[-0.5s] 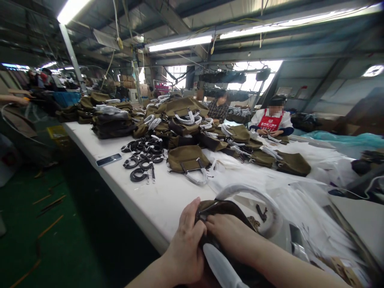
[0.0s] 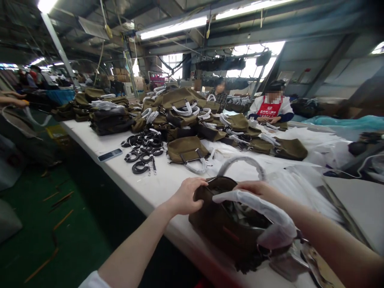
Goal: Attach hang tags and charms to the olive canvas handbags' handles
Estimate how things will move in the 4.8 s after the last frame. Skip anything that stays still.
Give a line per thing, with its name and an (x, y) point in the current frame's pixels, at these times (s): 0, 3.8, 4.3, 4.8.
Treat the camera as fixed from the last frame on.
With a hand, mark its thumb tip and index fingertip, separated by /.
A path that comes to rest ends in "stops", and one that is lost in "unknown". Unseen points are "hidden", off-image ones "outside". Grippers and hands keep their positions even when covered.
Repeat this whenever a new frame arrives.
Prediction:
olive canvas handbag with wrapped handles: (237, 228) (216, 213) (219, 205) (219, 205)
left hand: (200, 202)/(209, 186) (173, 184)/(184, 182) unknown
right hand: (242, 190)/(242, 200) (263, 207)/(253, 205) (300, 249)/(292, 243) outside

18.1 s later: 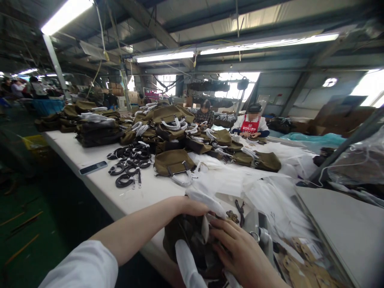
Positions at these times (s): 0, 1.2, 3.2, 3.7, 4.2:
olive canvas handbag with wrapped handles: (195, 248) (204, 238) hidden (204, 237) hidden
sheet of stuffing paper: (203, 238) (205, 221) hidden (203, 223) (203, 223)
left hand: (217, 205)/(214, 219) (178, 253)/(182, 235) unknown
right hand: (218, 243)/(209, 239) (226, 266)/(225, 256) unknown

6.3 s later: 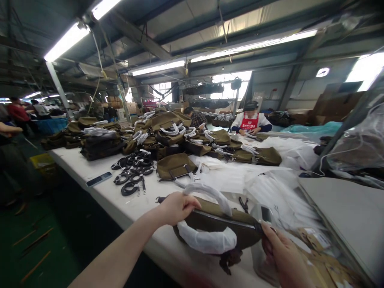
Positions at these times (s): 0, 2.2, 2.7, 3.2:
olive canvas handbag with wrapped handles: (213, 230) (192, 210) (183, 210) (203, 238)
left hand: (192, 208)/(201, 210) (173, 203)/(178, 200) (163, 198)/(166, 196) (161, 225)/(164, 232)

